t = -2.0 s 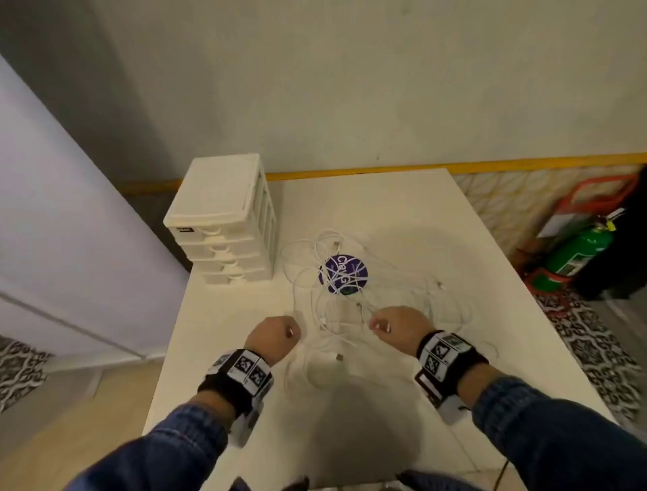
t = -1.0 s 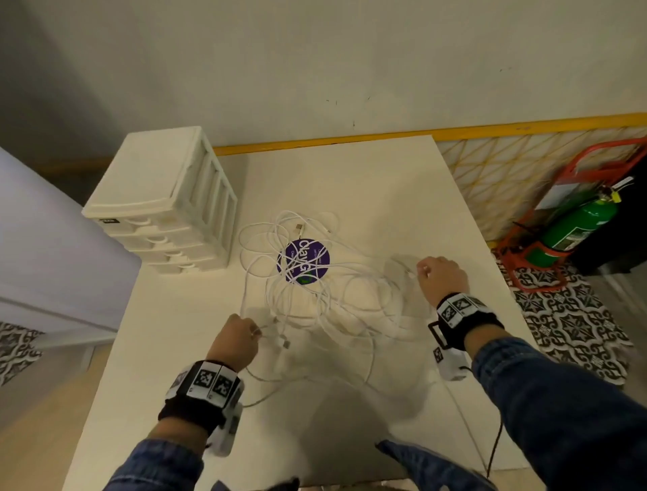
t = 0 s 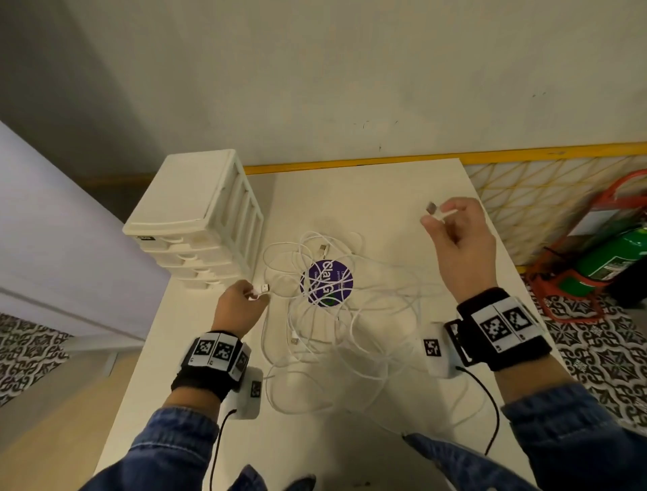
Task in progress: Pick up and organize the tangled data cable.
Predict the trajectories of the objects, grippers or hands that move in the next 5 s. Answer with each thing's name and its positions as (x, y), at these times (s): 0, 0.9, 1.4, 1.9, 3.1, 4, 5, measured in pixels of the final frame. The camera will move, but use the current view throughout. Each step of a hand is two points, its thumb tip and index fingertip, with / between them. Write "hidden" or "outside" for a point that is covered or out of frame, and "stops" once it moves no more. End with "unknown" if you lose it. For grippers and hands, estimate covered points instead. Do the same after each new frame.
white USB data cable bunch: (339, 316) (328, 315) (315, 312) (320, 309) (325, 292) (362, 294) (333, 297)
left hand: (266, 294)/(256, 301) (290, 266)/(289, 268) (280, 212)/(266, 230) (237, 288)/(244, 288) (343, 235)/(346, 251) (385, 229)/(394, 251) (332, 239)/(326, 244)
right hand: (426, 217)/(440, 213) (362, 280)/(368, 290) (338, 273)/(341, 272) (299, 329)/(290, 318) (350, 237)/(332, 243) (376, 258)/(388, 251) (350, 262)/(347, 276)

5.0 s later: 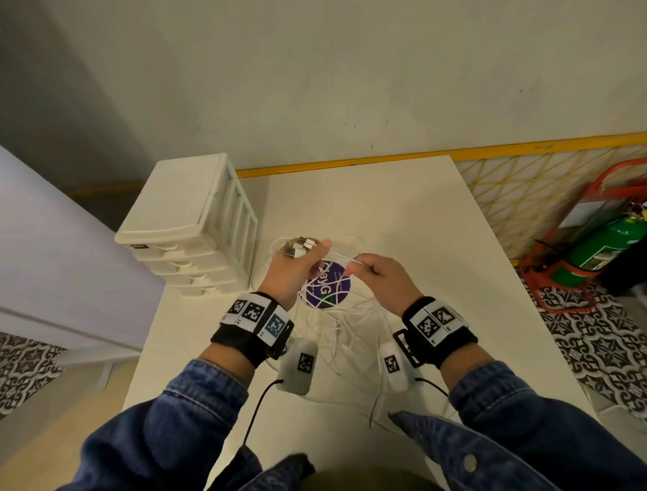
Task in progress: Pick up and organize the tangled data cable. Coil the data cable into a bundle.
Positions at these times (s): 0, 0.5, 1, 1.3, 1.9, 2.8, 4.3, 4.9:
white USB data cable bunch: (332, 299) (329, 310) (335, 315) (333, 310) (324, 302) (338, 314) (346, 262) (354, 270)
left hand: (329, 240)/(323, 246) (318, 242)/(320, 234) (333, 238)/(316, 273) (298, 205)/(310, 238) (266, 179)/(280, 190) (344, 261)/(333, 285) (280, 179)/(279, 213) (311, 230)/(306, 267)
right hand: (348, 263)/(345, 276) (339, 272)/(345, 283) (338, 256)/(346, 254) (345, 273)/(346, 280) (322, 311)/(331, 319) (335, 283)/(340, 274) (375, 263)/(377, 264) (369, 221)/(362, 213)

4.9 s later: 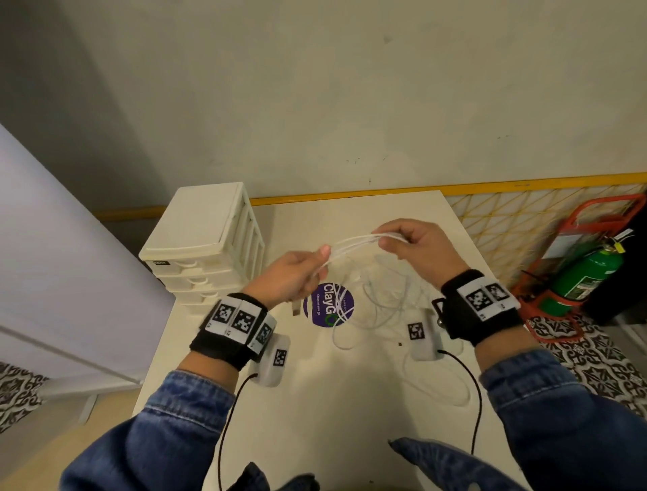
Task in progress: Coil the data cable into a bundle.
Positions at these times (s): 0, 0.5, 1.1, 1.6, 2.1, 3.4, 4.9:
white USB data cable bunch: (366, 281) (349, 275) (320, 280) (358, 293) (354, 292) (342, 280) (317, 279)
left hand: (329, 246)/(324, 278) (322, 210)/(340, 241) (300, 218)/(306, 228) (364, 265)/(348, 291) (330, 236)/(324, 264) (286, 205)/(291, 230) (305, 212)/(310, 215)
right hand: (379, 238)/(373, 231) (347, 264)/(339, 270) (339, 296)/(335, 300) (370, 268)/(370, 268) (383, 264)/(385, 247) (397, 290)/(392, 284) (328, 296)/(329, 302)

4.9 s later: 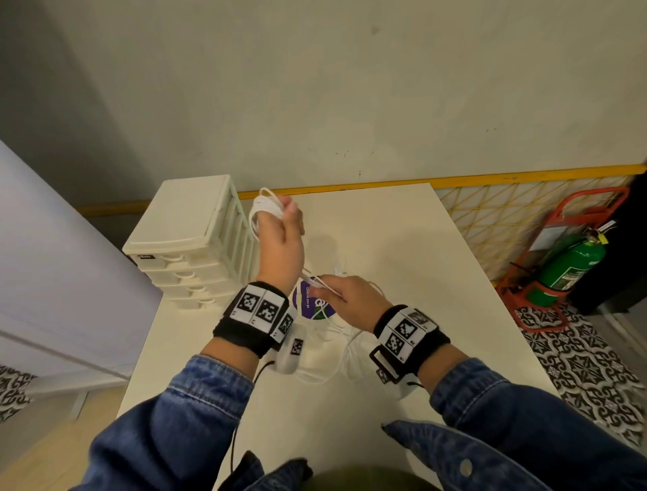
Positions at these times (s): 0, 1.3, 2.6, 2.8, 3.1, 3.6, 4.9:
white USB data cable bunch: (303, 271) (333, 274) (313, 267) (303, 273) (320, 288) (340, 269) (330, 279)
left hand: (290, 203)/(295, 207) (292, 217)/(283, 237) (257, 189)/(256, 214) (215, 180)/(217, 201) (310, 213)/(307, 232) (355, 254)/(333, 279) (330, 240)/(335, 276)
right hand: (314, 288)/(316, 294) (385, 265)/(380, 264) (381, 285)/(377, 275) (422, 296)/(421, 297) (397, 268)/(402, 245) (359, 223)/(363, 221) (326, 258)/(324, 239)

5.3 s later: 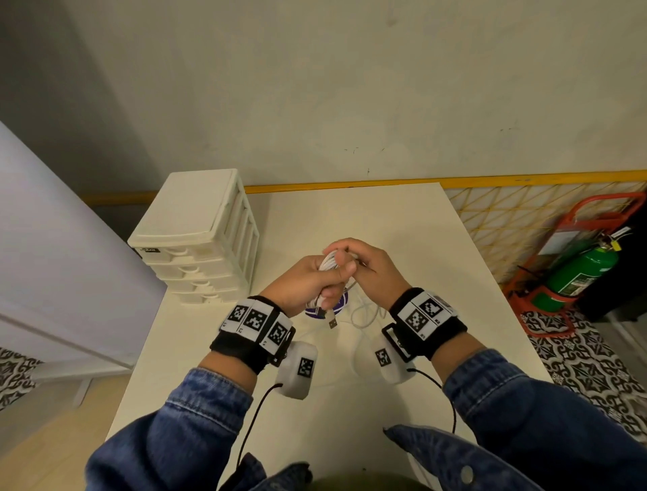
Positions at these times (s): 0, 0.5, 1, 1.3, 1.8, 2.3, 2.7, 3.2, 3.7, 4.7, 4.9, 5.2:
white USB data cable bunch: (337, 283) (329, 297) (334, 267) (329, 262) (331, 259) (332, 262) (290, 236) (326, 260) (309, 252) (295, 253) (300, 245) (336, 275)
left hand: (357, 267)/(344, 284) (356, 252)/(348, 288) (334, 224)/(329, 255) (313, 218)/(312, 246) (330, 221)/(320, 248) (329, 221)/(320, 249) (260, 185)/(261, 214) (328, 220)/(317, 247) (291, 196)/(288, 223) (272, 199)/(290, 222) (328, 231)/(316, 255) (350, 253)/(334, 281)
right hand: (336, 251)/(325, 253) (340, 246)/(340, 265) (359, 243)/(353, 237) (369, 256)/(366, 244) (359, 251)/(348, 237) (344, 272)/(351, 259) (399, 309)/(399, 323) (359, 253)/(366, 218) (365, 280)/(361, 294) (330, 307)/(317, 296) (325, 281)/(318, 281) (345, 267)/(352, 262)

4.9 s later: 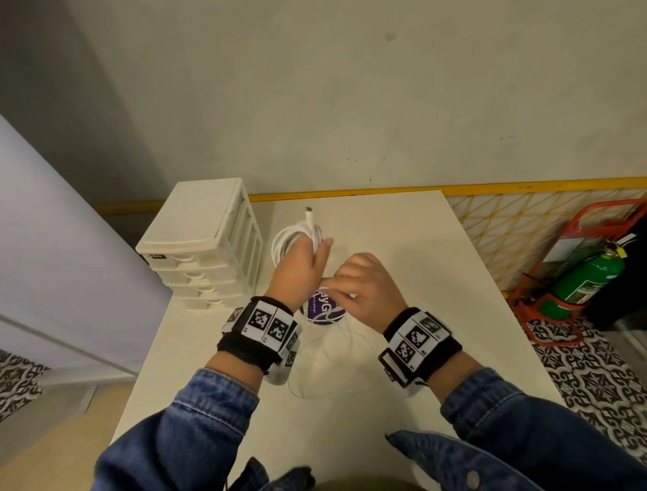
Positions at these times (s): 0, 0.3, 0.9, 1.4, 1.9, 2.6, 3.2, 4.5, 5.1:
white USB data cable bunch: (301, 251) (336, 280) (327, 264) (304, 261) (307, 265) (315, 279) (319, 272) (277, 252) (334, 274)
left hand: (329, 238)/(316, 260) (349, 259)/(334, 286) (340, 255)/(320, 274) (306, 242)/(293, 261) (301, 247)/(290, 267) (317, 266)/(298, 287) (322, 247)/(316, 271) (297, 238)/(297, 242) (345, 255)/(349, 279)
right hand: (325, 286)/(318, 286) (345, 272)/(352, 267) (349, 286)/(353, 255) (365, 284)/(360, 285) (451, 256)/(449, 256) (356, 252)/(353, 256) (366, 261)/(354, 263) (318, 289)/(308, 286) (334, 267)/(335, 234)

